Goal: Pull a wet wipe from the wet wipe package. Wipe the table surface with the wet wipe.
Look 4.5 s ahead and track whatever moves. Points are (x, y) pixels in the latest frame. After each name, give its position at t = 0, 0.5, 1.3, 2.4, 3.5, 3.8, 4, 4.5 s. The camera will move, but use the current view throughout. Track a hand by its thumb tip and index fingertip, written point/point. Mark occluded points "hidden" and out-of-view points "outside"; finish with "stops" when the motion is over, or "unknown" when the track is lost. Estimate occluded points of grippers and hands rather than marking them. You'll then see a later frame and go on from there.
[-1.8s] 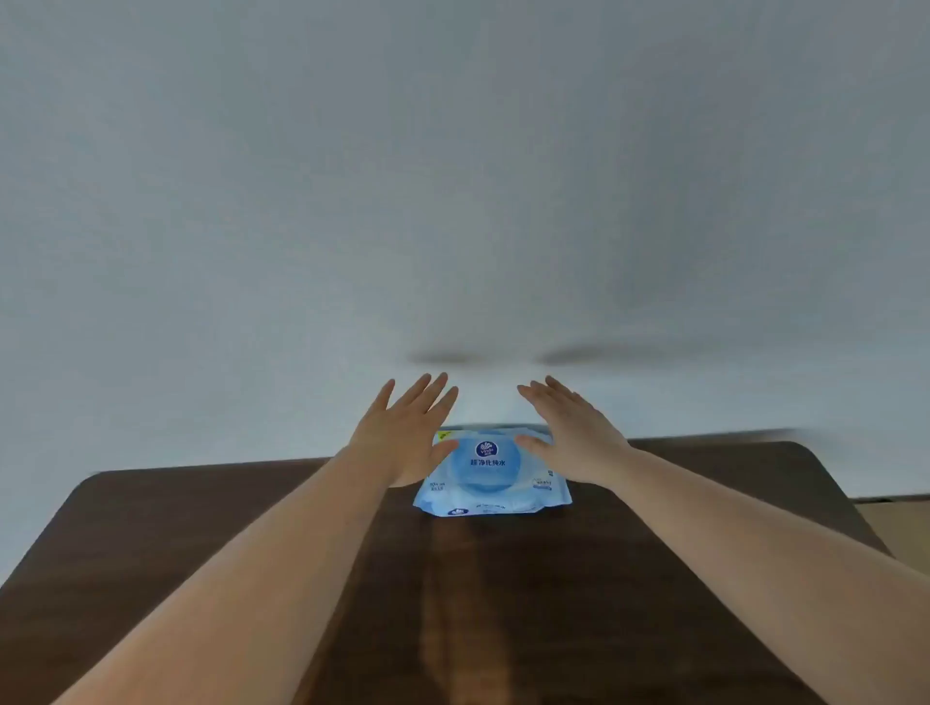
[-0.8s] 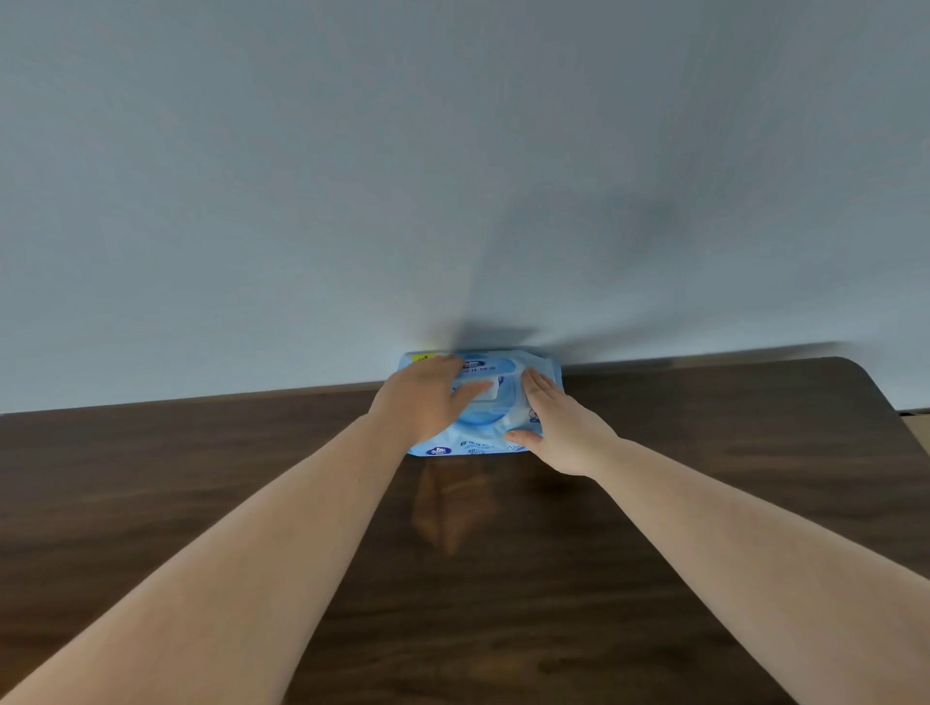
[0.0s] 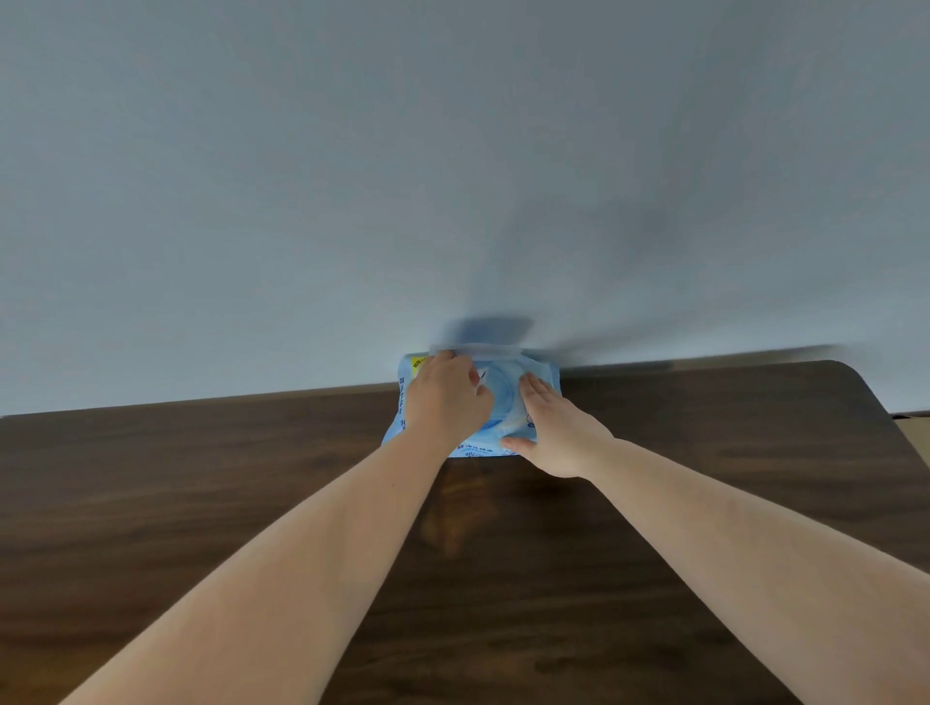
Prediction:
blue wet wipe package: (485, 406) (467, 410) (475, 412) (477, 402) stops
white wet wipe: hidden (462, 391) (486, 377) (430, 451) (358, 571) (229, 570) (145, 568) (15, 569)
left hand: (477, 380)/(473, 381) (401, 382)/(397, 388) (431, 375)/(413, 356) (400, 423)/(400, 413) (120, 662)/(77, 600) outside outside outside
right hand: (500, 434)/(520, 372) (472, 392)/(477, 382) (519, 347)/(523, 350) (495, 397)/(498, 409) (277, 608)/(295, 528) (166, 594)/(163, 542) (87, 591)/(76, 551) outside

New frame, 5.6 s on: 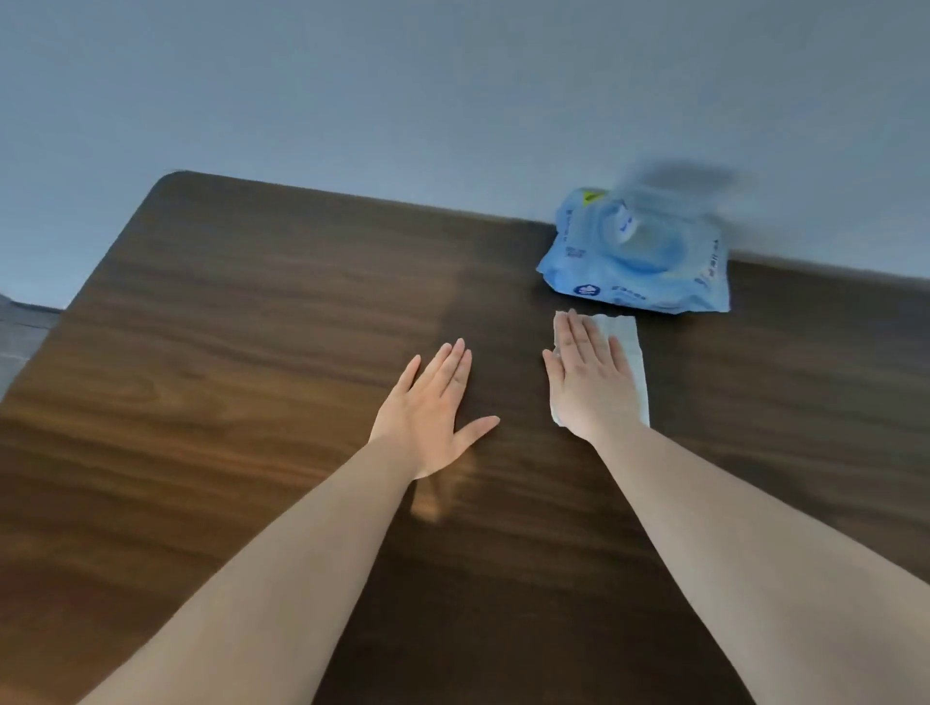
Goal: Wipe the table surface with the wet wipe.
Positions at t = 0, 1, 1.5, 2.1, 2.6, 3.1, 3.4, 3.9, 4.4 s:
white wet wipe: (602, 369) outside (865, 434) (488, 370) (284, 318) (211, 316) (321, 324) (676, 408) outside
left hand: (498, 410)/(468, 343) (870, 459)/(843, 382) (721, 436)/(692, 362) (306, 455)/(254, 394) (283, 441)/(232, 380) (285, 442)/(245, 381) (291, 444)/(244, 382) (526, 443)/(496, 367) (796, 482)/(773, 403)
right hand: (551, 350)/(564, 310) outside (811, 401)/(829, 363) (432, 364)/(442, 320) (221, 328)/(227, 287) (148, 332)/(141, 293) (258, 329)/(261, 291) (624, 385)/(635, 343) outside

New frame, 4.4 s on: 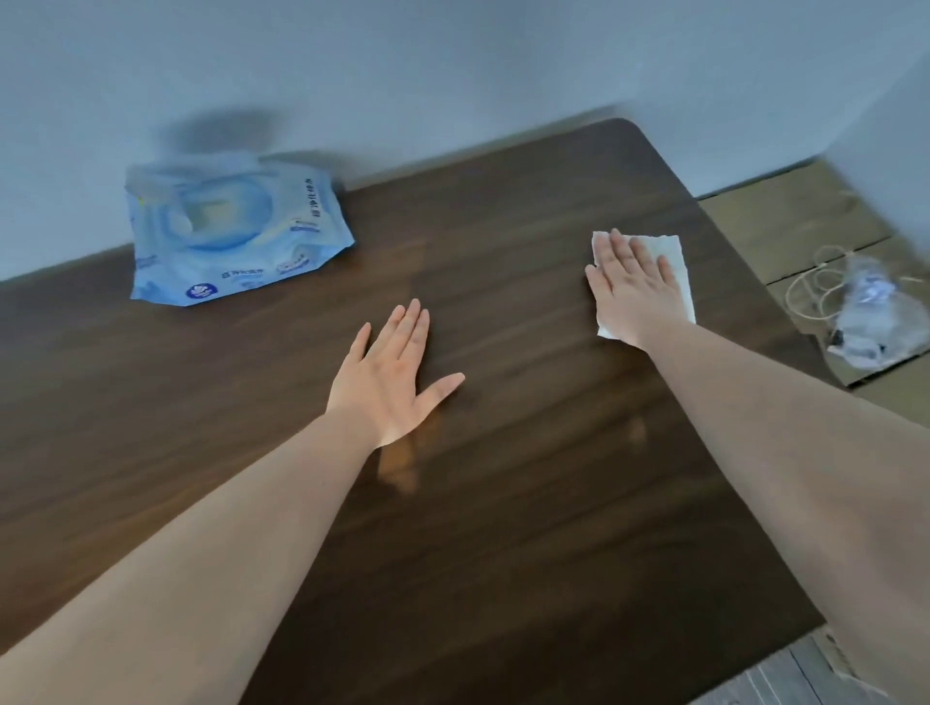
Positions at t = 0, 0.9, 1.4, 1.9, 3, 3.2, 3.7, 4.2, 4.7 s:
white wet wipe: (644, 285) (395, 468) (93, 557) outside (202, 509) (364, 444) (679, 346) (605, 372) (211, 488)
left hand: (457, 370)/(425, 306) (241, 590)/(191, 514) outside outside outside (191, 626)/(144, 547) (422, 487)/(365, 413) (415, 490)/(362, 416) outside
right hand: (596, 269)/(604, 232) (321, 477)/(326, 413) outside outside (122, 539)/(121, 475) (299, 456)/(299, 399) (629, 336)/(632, 293) (549, 366)/(557, 317) (126, 523)/(130, 457)

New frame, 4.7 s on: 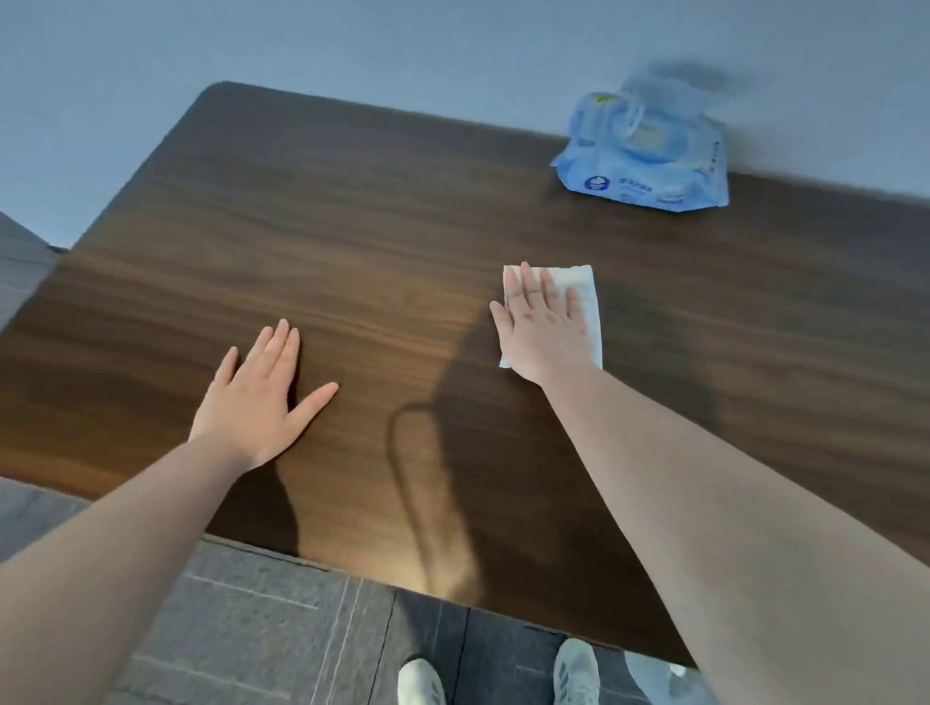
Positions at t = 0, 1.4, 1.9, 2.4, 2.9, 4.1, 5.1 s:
white wet wipe: (552, 317) (227, 321) (512, 382) (899, 492) outside (369, 344) (230, 342)
left hand: (328, 383)/(291, 326) (197, 388)/(145, 343) (410, 445)/(377, 370) (735, 492)/(699, 397) (833, 508)/(789, 414) (225, 429)/(147, 377) (218, 431)/(149, 369)
right hand: (498, 303)/(512, 266) (159, 329)/(165, 291) (457, 370)/(464, 325) (845, 453)/(861, 412) outside (306, 344)/(318, 300) (161, 351)/(163, 312)

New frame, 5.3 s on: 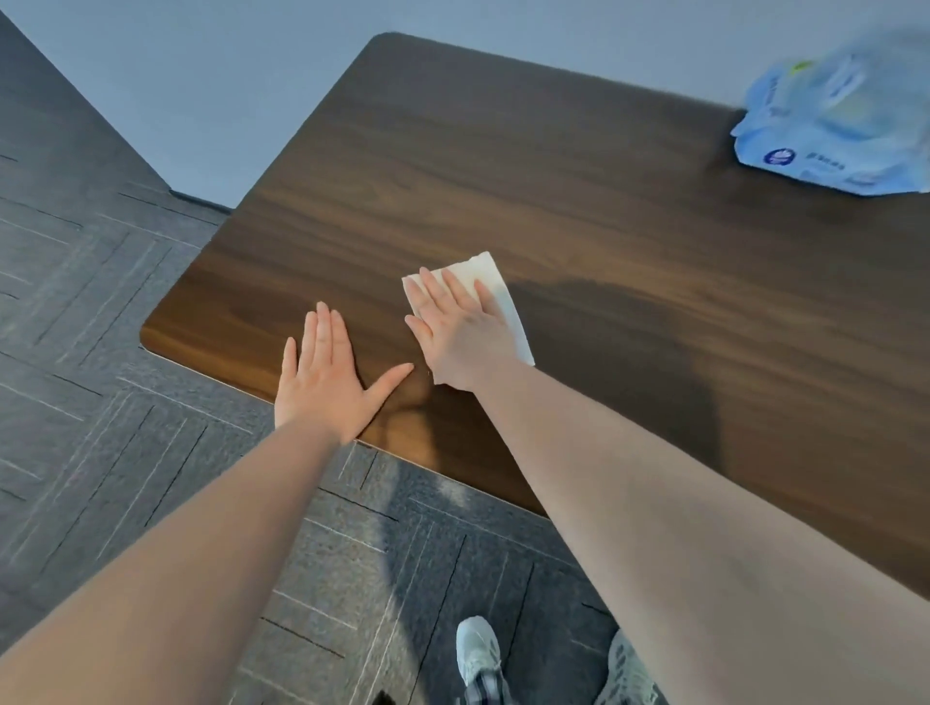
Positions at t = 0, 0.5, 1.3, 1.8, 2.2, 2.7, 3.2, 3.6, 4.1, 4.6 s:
white wet wipe: (468, 317) (850, 433) outside outside (670, 415) (394, 327) (378, 337) (530, 415) (893, 547) outside
left hand: (406, 363)/(332, 306) (698, 438)/(644, 347) outside/(913, 410) (853, 487)/(805, 387) (450, 371)/(401, 314) (345, 390)/(284, 315) (350, 407)/(286, 317) (435, 420)/(395, 330) (779, 472)/(741, 365) outside
right hand: (413, 316)/(410, 276) (788, 400)/(798, 354) outside outside (610, 387)/(625, 338) (329, 322)/(338, 279) (309, 338)/(310, 295) (467, 411)/(472, 353) (816, 507)/(820, 446) outside

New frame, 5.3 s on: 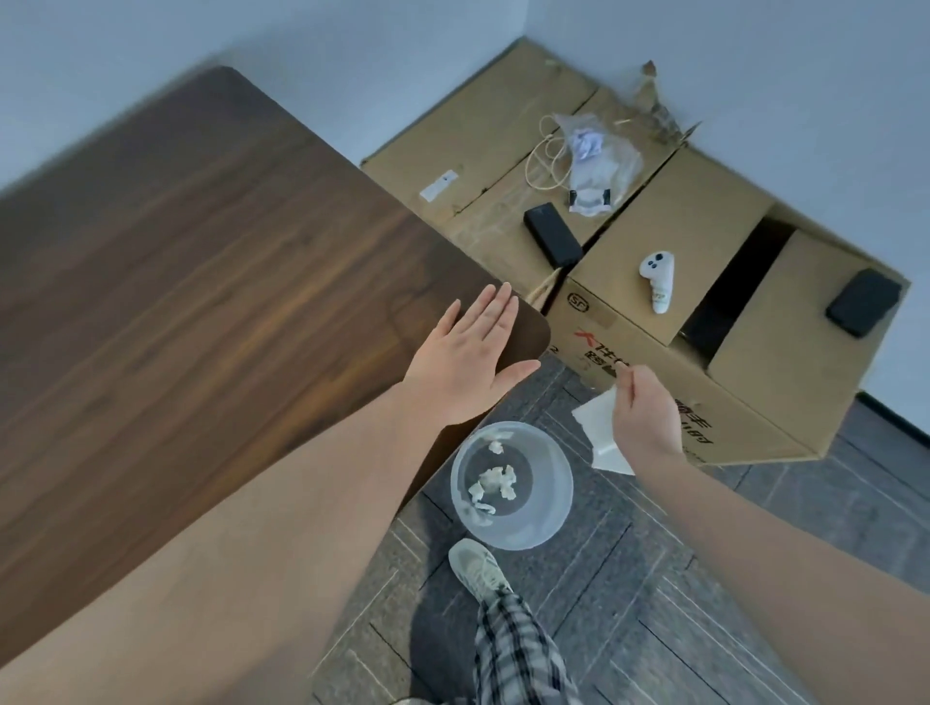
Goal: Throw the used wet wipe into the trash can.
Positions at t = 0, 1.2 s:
white wet wipe: (604, 430) (500, 500)
left hand: (534, 354)/(515, 289) (557, 358)/(544, 294)
right hand: (623, 365)/(620, 398) (523, 480)/(525, 453)

